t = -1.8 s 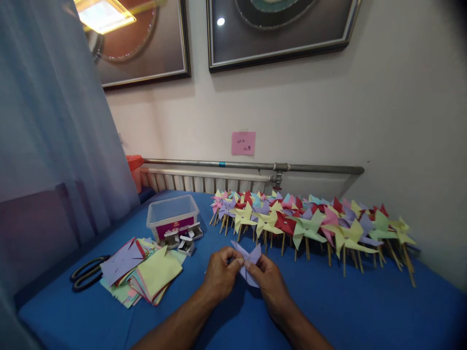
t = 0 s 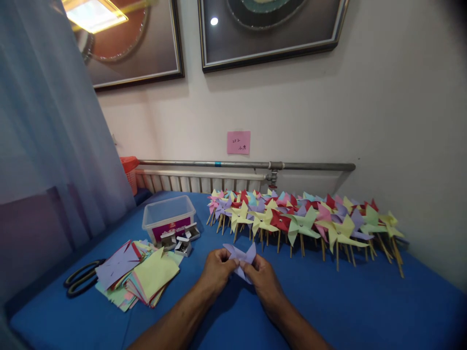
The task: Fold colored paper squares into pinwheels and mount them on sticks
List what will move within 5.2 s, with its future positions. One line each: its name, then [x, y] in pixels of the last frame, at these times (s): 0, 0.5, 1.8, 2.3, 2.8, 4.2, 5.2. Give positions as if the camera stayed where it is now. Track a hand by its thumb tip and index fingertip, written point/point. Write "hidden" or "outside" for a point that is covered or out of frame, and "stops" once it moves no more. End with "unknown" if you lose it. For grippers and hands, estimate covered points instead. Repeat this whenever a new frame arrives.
left hand: [241, 259]/[233, 264] [241, 261]/[236, 263] [184, 202]/[183, 205] [180, 219]/[175, 216] [187, 199]/[184, 202] [234, 259]/[232, 259] [237, 263]/[236, 265]
right hand: [237, 258]/[234, 253] [238, 258]/[233, 255] [240, 259]/[238, 257] [241, 259]/[237, 257] [242, 257]/[238, 253] [243, 257]/[246, 255] [243, 258]/[244, 256]

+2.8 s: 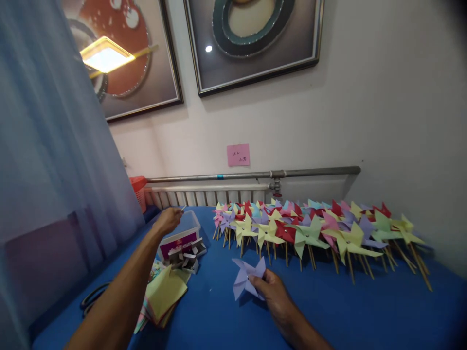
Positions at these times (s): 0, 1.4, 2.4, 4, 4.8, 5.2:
left hand: [191, 215]/[188, 218] [240, 275]/[238, 275] [244, 279]/[242, 282] stops

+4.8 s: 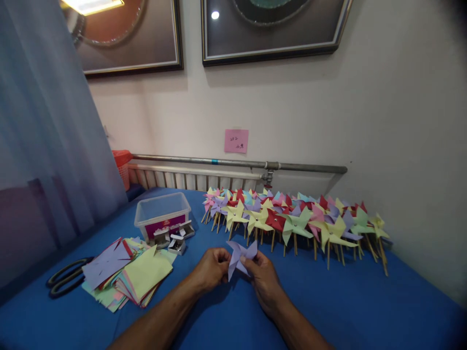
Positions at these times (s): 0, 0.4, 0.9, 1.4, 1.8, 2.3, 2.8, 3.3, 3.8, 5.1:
purple paper pinwheel: [240, 258] [240, 257] [241, 257] [242, 256] [254, 248] [241, 230] [255, 234] [252, 235] [242, 229] [248, 218]
thin wooden stick: hidden hidden hidden hidden [235, 262] [232, 252] [243, 260] [242, 261] [238, 258] [243, 238]
left hand: [233, 263]/[231, 265] [235, 264]/[232, 266] [235, 263]/[233, 265] [234, 262]/[233, 265] [229, 265]/[229, 269] [232, 256]/[227, 258] [237, 266]/[233, 268] [238, 265]/[232, 273] [232, 260]/[229, 268] [236, 245]/[237, 249]
right hand: [240, 253]/[239, 248] [240, 254]/[240, 249] [239, 254]/[240, 248] [240, 252]/[242, 247] [251, 246]/[254, 242] [241, 251]/[241, 256] [241, 255]/[244, 263] [238, 258]/[241, 266] [237, 262]/[237, 267] [236, 263]/[234, 269]

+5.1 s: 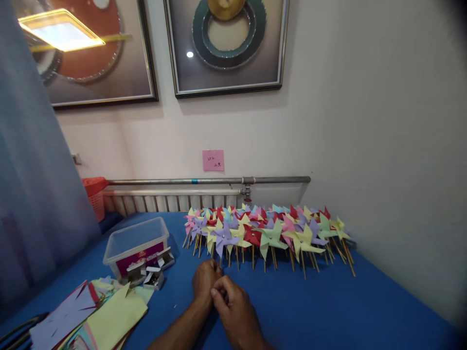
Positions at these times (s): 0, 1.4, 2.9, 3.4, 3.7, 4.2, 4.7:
yellow slit paper square: [117, 316] [117, 316] [117, 316] [108, 308] [146, 275] [183, 277] [228, 277]
yellow slit paper square: hidden hidden hidden [118, 332] [156, 310] outside outside
left hand: [217, 268]/[219, 272] [218, 266]/[219, 269] [109, 324]/[102, 317] [87, 308]/[96, 301] [143, 278]/[146, 280] [180, 275]/[181, 275] [217, 271]/[217, 276]
right hand: [215, 289]/[213, 296] [214, 287]/[213, 295] [213, 287]/[224, 304] [214, 286]/[224, 303] [213, 287]/[223, 303] [211, 283]/[210, 296] [227, 269]/[223, 266]

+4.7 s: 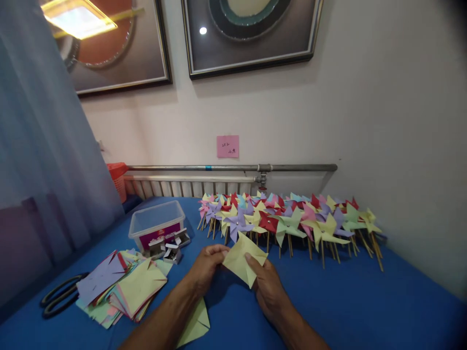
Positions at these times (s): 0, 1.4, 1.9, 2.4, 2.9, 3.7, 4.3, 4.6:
yellow slit paper square: [244, 259] [241, 267] [240, 268] [235, 270] stops
left hand: [233, 253]/[233, 258] [230, 263]/[233, 268] [230, 264]/[232, 269] [235, 265]/[226, 268] stops
right hand: [244, 251]/[239, 249] [238, 256]/[235, 259] [235, 260]/[235, 257] [233, 262]/[232, 259] [234, 260]/[232, 260] [243, 252]/[235, 256] [234, 261]/[238, 260] [238, 256]/[238, 260]

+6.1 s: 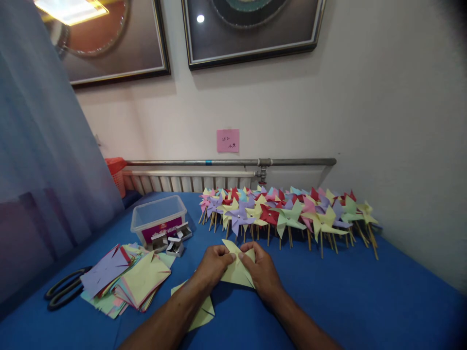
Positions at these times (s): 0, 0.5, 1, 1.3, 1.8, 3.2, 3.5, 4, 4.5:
yellow slit paper square: [237, 264] [236, 264] [233, 256] [228, 252] [234, 257] [227, 251] [223, 250] [229, 246] [230, 247]
left hand: [237, 255]/[228, 260] [237, 254]/[226, 259] [233, 249]/[224, 254] [228, 246]/[222, 249] [234, 251]/[227, 256] [228, 244]/[222, 247] [227, 242]/[221, 246] [231, 244]/[225, 249] [234, 246]/[229, 250]
right hand: [238, 252]/[241, 251] [236, 254]/[241, 251] [242, 245]/[241, 248] [237, 252]/[235, 242] [235, 251]/[238, 247] [234, 257]/[237, 236] [232, 267]/[226, 261] [235, 252]/[238, 262] [236, 254]/[240, 264]

